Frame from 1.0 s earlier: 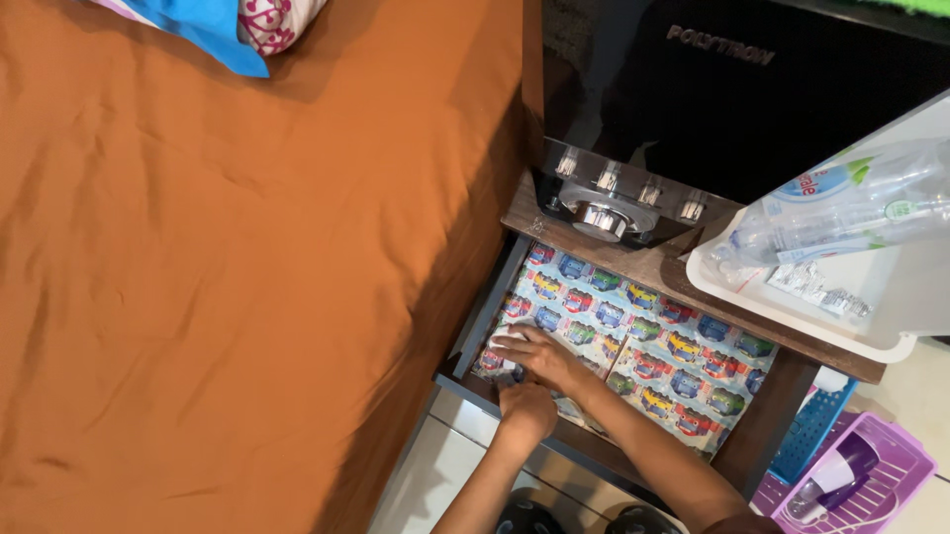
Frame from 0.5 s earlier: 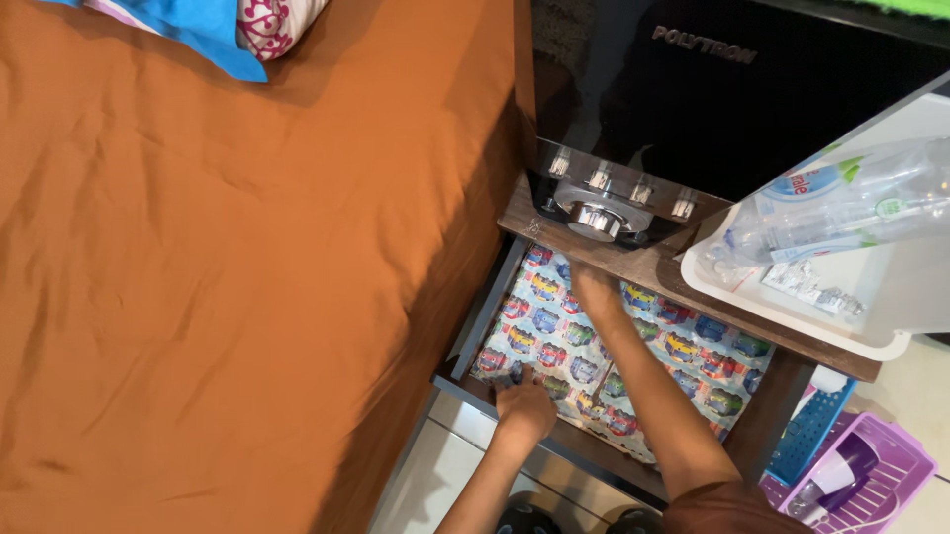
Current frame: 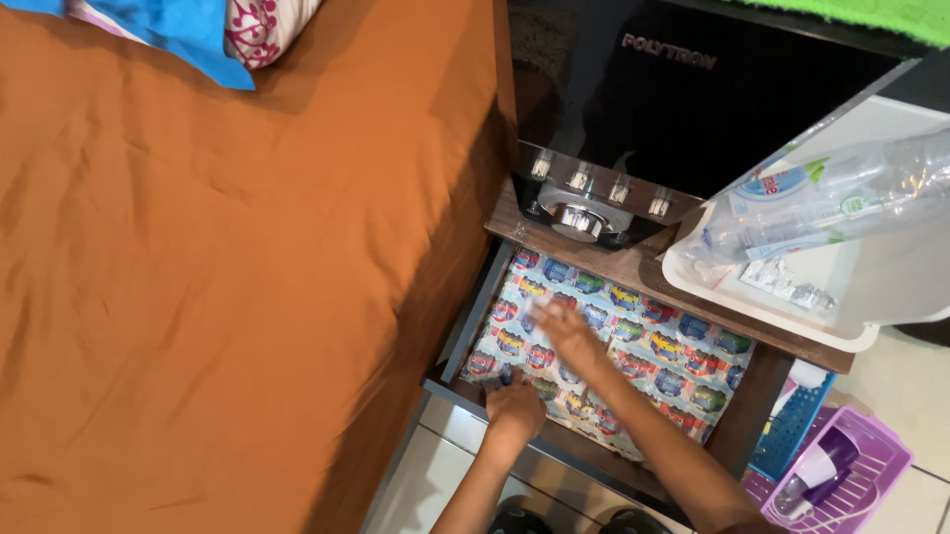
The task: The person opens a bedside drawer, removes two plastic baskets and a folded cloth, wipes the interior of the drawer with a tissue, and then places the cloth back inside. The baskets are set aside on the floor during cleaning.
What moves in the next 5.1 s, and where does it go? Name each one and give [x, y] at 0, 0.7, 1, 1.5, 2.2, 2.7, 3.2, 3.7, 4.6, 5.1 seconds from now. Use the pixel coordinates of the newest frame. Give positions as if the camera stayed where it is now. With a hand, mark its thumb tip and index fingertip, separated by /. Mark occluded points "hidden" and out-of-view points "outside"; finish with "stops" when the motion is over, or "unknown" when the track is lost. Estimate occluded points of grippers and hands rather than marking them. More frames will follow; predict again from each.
crumpled white tissue: [537, 310] [535, 362] [562, 376] [599, 395] hidden hidden hidden hidden [668, 337] [607, 413]
left hand: [537, 402]/[523, 380] [538, 404]/[525, 377] [535, 399]/[521, 378] [557, 378]/[539, 336] [573, 370]/[571, 331] stops
right hand: [555, 328]/[524, 311] [555, 384]/[526, 364] [645, 306]/[641, 297] [617, 407]/[598, 397] [657, 409]/[642, 383] [699, 324]/[707, 305] [657, 446]/[653, 428] [700, 347]/[703, 336] [679, 353]/[668, 337] [622, 425]/[606, 409]

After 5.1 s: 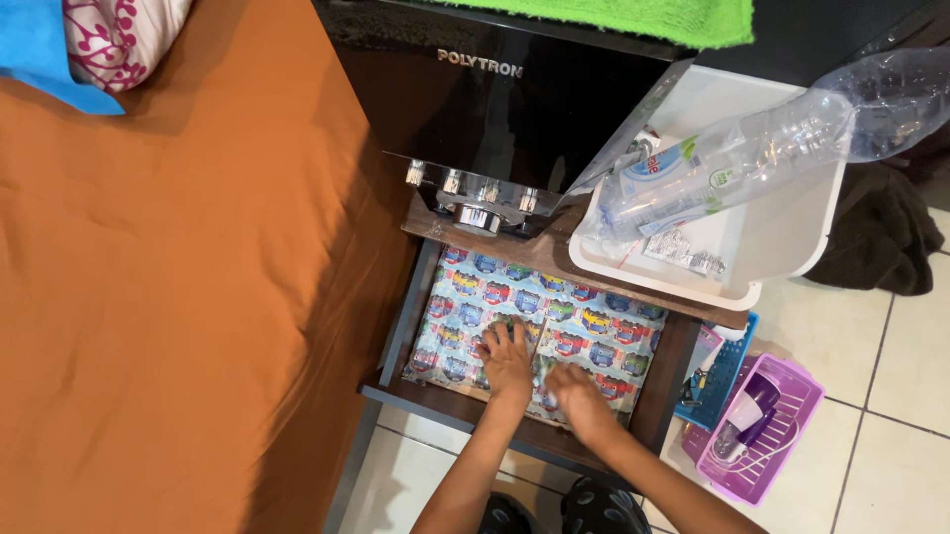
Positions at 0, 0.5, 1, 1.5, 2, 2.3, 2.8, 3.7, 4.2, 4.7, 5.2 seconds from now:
crumpled white tissue: [551, 389] [582, 307] [549, 393] [553, 343] [557, 294] [521, 286] [498, 351] [515, 380] [541, 378] [500, 510] hidden
left hand: [518, 354]/[511, 317] [515, 360]/[510, 318] [515, 353]/[512, 315] [515, 352]/[510, 312] [521, 361]/[514, 315] [482, 343]/[469, 299] [464, 341]/[460, 305] [524, 420]/[503, 369] [542, 395]/[530, 367] outside/[470, 515] unknown
right hand: [566, 398]/[550, 385] [589, 311]/[582, 300] [560, 409]/[545, 403] [597, 274]/[602, 270] [575, 314]/[561, 312] [536, 296]/[524, 294] [505, 351]/[497, 346] [530, 376]/[524, 359] [557, 380]/[549, 348] [542, 518]/[514, 440] unknown

